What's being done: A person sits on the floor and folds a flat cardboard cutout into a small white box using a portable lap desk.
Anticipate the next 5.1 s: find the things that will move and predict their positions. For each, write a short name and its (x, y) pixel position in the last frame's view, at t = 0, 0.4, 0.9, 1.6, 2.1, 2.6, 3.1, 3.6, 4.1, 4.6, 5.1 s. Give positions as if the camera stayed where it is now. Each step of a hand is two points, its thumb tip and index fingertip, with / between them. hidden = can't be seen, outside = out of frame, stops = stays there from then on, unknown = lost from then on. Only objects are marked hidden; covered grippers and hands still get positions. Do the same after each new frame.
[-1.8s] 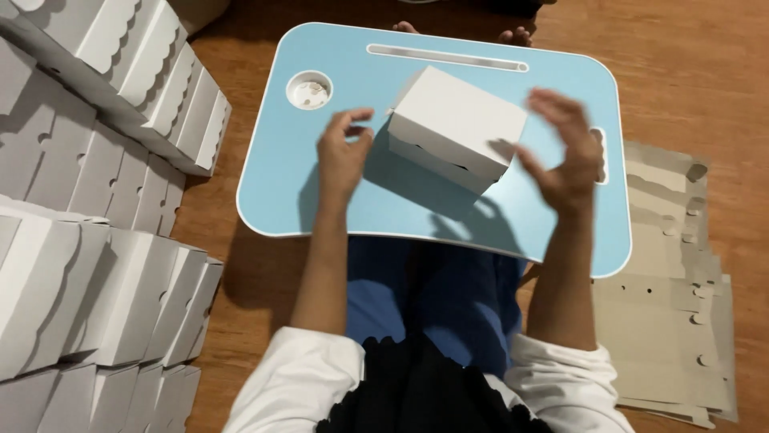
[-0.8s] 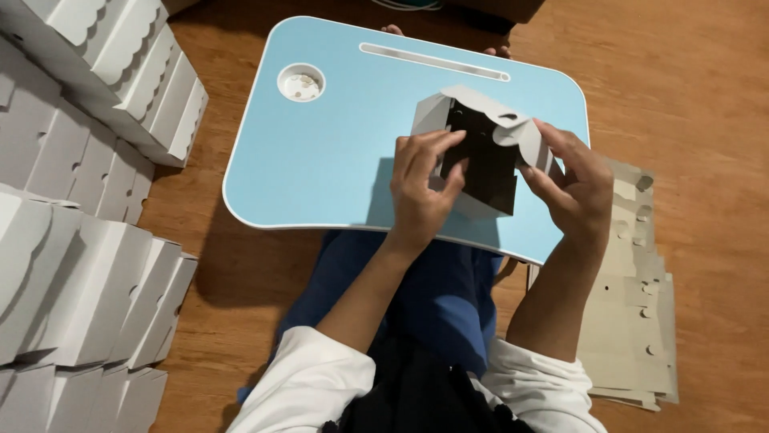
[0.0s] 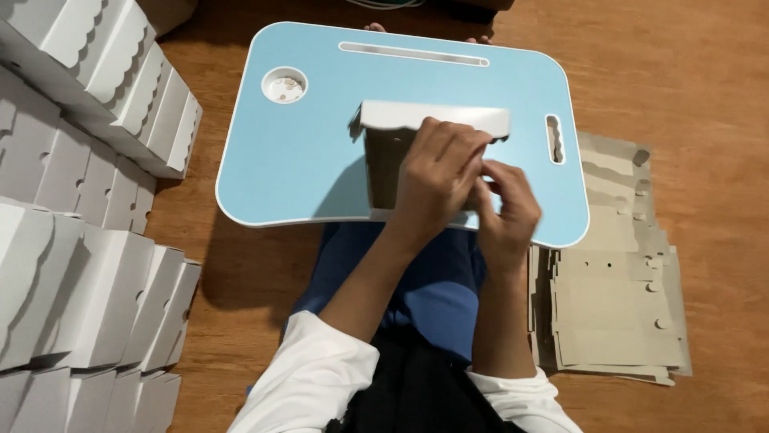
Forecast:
small white cardboard box: (433, 162) (420, 165) (463, 184) (485, 183) (484, 182) (496, 179) (492, 180) (489, 175) (474, 170) (456, 163) (446, 122)
left hand: (486, 144)/(487, 139) (333, 172)/(324, 136) (404, 177)/(406, 170) (445, 182)/(444, 180) (449, 176)/(446, 177) (451, 181)/(450, 176) (432, 166)/(431, 152) (426, 148)/(426, 133) (393, 117)/(406, 106) (381, 100)/(382, 105) (375, 66)/(381, 35)
right hand: (482, 176)/(485, 164) (461, 175)/(466, 149) (411, 199)/(427, 176) (452, 182)/(461, 181) (459, 181)/(464, 176) (455, 186)/(457, 176) (443, 203)/(438, 162) (449, 186)/(445, 154) (496, 183)/(485, 165) (498, 176)/(561, 105) (500, 94)/(495, 97)

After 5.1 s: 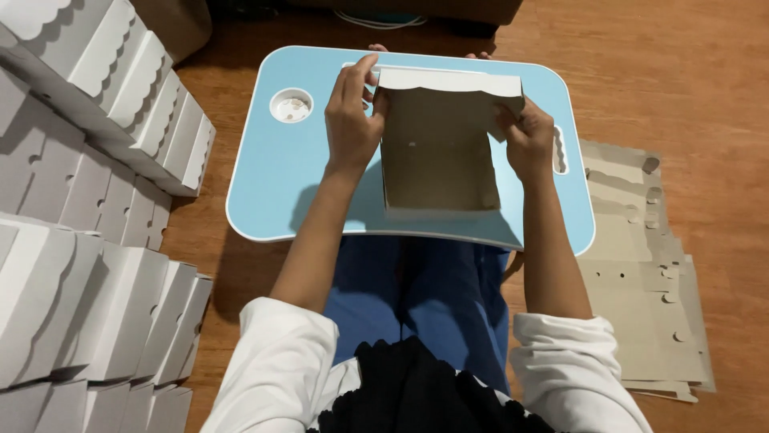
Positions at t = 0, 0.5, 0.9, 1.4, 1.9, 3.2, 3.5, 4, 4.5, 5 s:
small white cardboard box: (445, 140) (444, 132) (441, 137) (438, 137) (435, 140) (436, 146) (437, 149) (432, 148) stops
left hand: (376, 88)/(380, 60) (395, 106)/(396, 85) (386, 133)/(392, 111) (379, 138)/(391, 110) (374, 145)/(388, 117) (386, 188)/(387, 150) (391, 190)/(388, 151) (401, 184)/(381, 151) (435, 204)/(421, 157) (459, 195)/(450, 157)
right hand: (499, 110)/(495, 113) (481, 117)/(481, 100) (475, 141)/(482, 104) (487, 130)/(491, 107) (479, 181)/(498, 142) (484, 183)/(494, 155) (492, 176)/(500, 152) (498, 171)/(498, 148) (488, 179)/(488, 155) (484, 185)/(499, 154)

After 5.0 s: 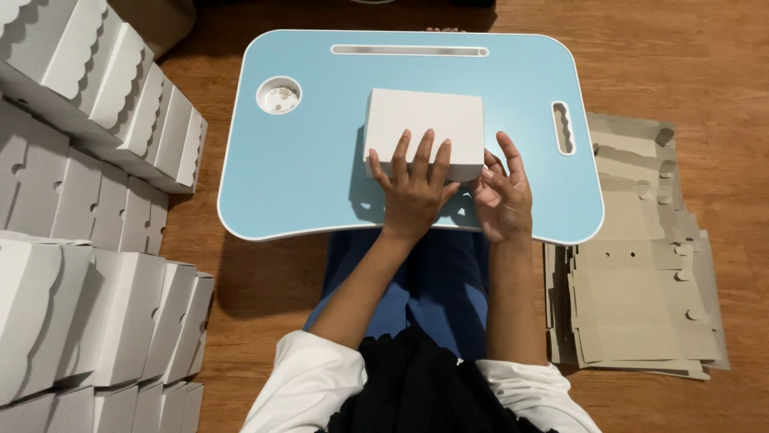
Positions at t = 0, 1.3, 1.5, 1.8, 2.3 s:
left hand: (458, 183)/(447, 143) (405, 139)/(395, 104) (401, 138)/(394, 103) (395, 135)/(388, 100) (386, 142)/(363, 112)
right hand: (483, 172)/(499, 137) (456, 176)/(444, 149) (409, 154)/(404, 134) (436, 125)/(441, 100) (458, 126)/(468, 93)

